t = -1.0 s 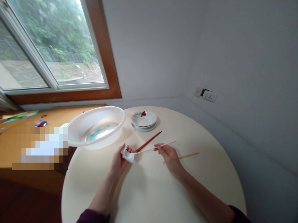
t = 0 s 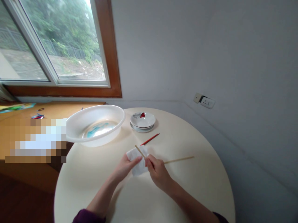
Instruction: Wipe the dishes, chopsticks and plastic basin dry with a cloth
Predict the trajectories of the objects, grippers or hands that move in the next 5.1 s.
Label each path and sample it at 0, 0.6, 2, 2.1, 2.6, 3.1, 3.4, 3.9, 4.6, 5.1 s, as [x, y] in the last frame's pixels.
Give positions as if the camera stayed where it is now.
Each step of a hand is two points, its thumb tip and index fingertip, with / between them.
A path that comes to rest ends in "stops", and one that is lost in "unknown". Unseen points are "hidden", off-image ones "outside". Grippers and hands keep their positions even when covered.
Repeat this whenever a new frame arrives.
white cloth: [138, 160] [128, 151] [122, 159] [120, 158] [120, 159] [122, 158] [122, 155] [124, 151] [127, 148] [130, 149]
light wooden chopstick: [146, 159] [136, 154] [131, 160] [132, 161] [133, 161] [134, 160] [133, 160] [137, 158] [141, 155] [142, 154]
left hand: [142, 157]/[142, 155] [129, 145]/[129, 143] [119, 142]/[116, 154] [115, 142]/[115, 154] [117, 147]/[115, 154] [120, 146]/[118, 152] [117, 143]/[119, 152] [120, 146]/[123, 150] [128, 147]/[124, 139] [125, 145]/[127, 139]
right hand: [145, 158]/[147, 168] [145, 159]/[144, 167] [141, 166]/[142, 172] [141, 166]/[142, 172] [141, 166]/[142, 171] [142, 164]/[143, 171] [141, 166]/[142, 174] [146, 162]/[147, 169] [149, 157]/[148, 163] [149, 156]/[148, 162]

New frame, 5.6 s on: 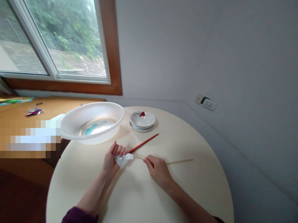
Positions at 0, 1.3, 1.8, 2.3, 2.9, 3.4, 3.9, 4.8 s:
white cloth: [123, 160] [119, 159] [116, 160] [119, 163] [118, 170] [119, 174] [119, 174] [120, 178]
light wooden chopstick: [137, 157] [131, 160] [132, 160] [139, 155] [142, 156] [147, 150] stops
left hand: [117, 141]/[113, 155] [112, 138]/[108, 152] [112, 138]/[107, 151] [118, 140]/[111, 152] [133, 153]/[125, 158] [133, 155]/[131, 161] [134, 155]/[129, 163] [137, 160]/[132, 168]
right hand: [145, 159]/[145, 166] [140, 164]/[141, 173] [142, 161]/[143, 167] [151, 148]/[150, 152] [161, 143]/[159, 146] [163, 141]/[161, 143] [162, 142]/[167, 138] [157, 144]/[166, 136]

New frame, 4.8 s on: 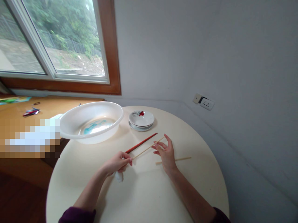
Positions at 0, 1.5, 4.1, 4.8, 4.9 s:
white cloth: [119, 176] hidden hidden [126, 160] [128, 160]
light wooden chopstick: [148, 149] [138, 149] [138, 149] [143, 148] [143, 148]
left hand: [136, 158]/[131, 166] [121, 148]/[122, 150] [127, 152]/[118, 155] [125, 148]/[126, 146] [126, 151]/[127, 146]
right hand: [155, 142]/[164, 135] [144, 141]/[154, 134] unknown

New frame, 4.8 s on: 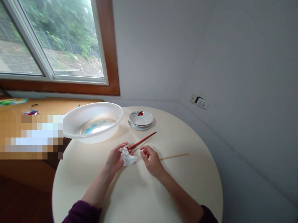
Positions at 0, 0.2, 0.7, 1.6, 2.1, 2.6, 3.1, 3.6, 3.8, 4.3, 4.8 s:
white cloth: [128, 157] [130, 157] [138, 155] [136, 153] [137, 153] [138, 155] [136, 155] [126, 158] [123, 157] stops
light wooden chopstick: [172, 157] [172, 157] [172, 157] [172, 156] [169, 149] [155, 160] [144, 156] [136, 158] stops
left hand: [127, 145]/[127, 144] [127, 148]/[129, 144] [135, 155]/[140, 145] [130, 146]/[135, 145] [134, 150]/[137, 146] [141, 157]/[141, 153] [137, 148]/[138, 148] [119, 141]/[116, 153] [117, 141]/[114, 152] [119, 141]/[118, 151] [115, 140]/[112, 151]
right hand: [141, 153]/[139, 152] [136, 160]/[135, 152] [143, 149]/[142, 151] [162, 157]/[162, 159] [159, 145]/[159, 147] [140, 154]/[140, 159] [140, 154]/[142, 158] [137, 158]/[141, 165] stops

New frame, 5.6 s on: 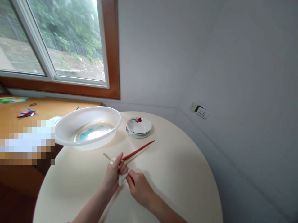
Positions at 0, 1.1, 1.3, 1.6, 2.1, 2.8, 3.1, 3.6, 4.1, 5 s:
white cloth: [122, 177] [118, 189] [124, 199] [125, 197] [126, 195] [124, 194] [124, 192] [123, 186] [107, 154] [115, 160]
light wooden chopstick: [119, 167] [125, 165] [136, 170] [148, 161] [140, 160] [140, 161] [138, 161] [137, 157] stops
left hand: [122, 152]/[115, 168] [132, 161]/[125, 173] [140, 167]/[133, 182] [139, 168]/[134, 182] [139, 164]/[132, 180] [140, 170]/[134, 181] [139, 169]/[133, 181] [136, 164]/[130, 175] [115, 151]/[110, 157] [117, 165]/[116, 163]
right hand: [128, 176]/[126, 182] [135, 163]/[132, 170] [136, 162]/[133, 169] [151, 150]/[149, 157] [138, 162]/[138, 169] [147, 158]/[142, 159] [147, 157]/[142, 158] [147, 153]/[143, 153] [147, 156]/[142, 156] [154, 153]/[151, 150]

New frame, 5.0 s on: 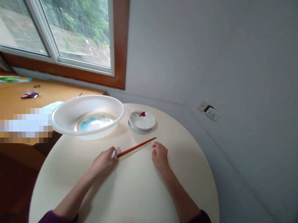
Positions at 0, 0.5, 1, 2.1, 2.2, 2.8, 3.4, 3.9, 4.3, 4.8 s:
white cloth: [114, 154] [114, 154] [115, 155] [111, 151] [110, 150] [108, 159] [114, 161] [137, 170] [153, 177] [159, 173]
light wooden chopstick: [135, 151] [135, 151] [135, 151] [150, 153] [161, 151] [172, 150] [175, 153] [177, 155] stops
light wooden chopstick: [136, 152] [136, 152] [136, 152] [151, 155] [161, 153] [172, 152] [175, 155] [178, 156] stops
pair of red chopsticks: [136, 147] [136, 147] [136, 147] [153, 150] [163, 148] [174, 148] [177, 152] [179, 153] stops
left hand: [115, 158]/[115, 157] [116, 158]/[114, 158] [122, 160]/[119, 152] [118, 150]/[115, 148] [117, 148]/[115, 147] [110, 147]/[114, 145] [113, 151]/[114, 148] [135, 159]/[132, 156] [154, 170]/[146, 165] [152, 168]/[146, 163]
right hand: [155, 151]/[151, 147] [154, 152]/[150, 150] [152, 151]/[149, 147] [148, 158]/[147, 149] [157, 156]/[155, 147] [169, 154]/[168, 144] [165, 157]/[161, 148] [157, 168]/[152, 166] [155, 172]/[154, 171] [165, 165]/[162, 168]

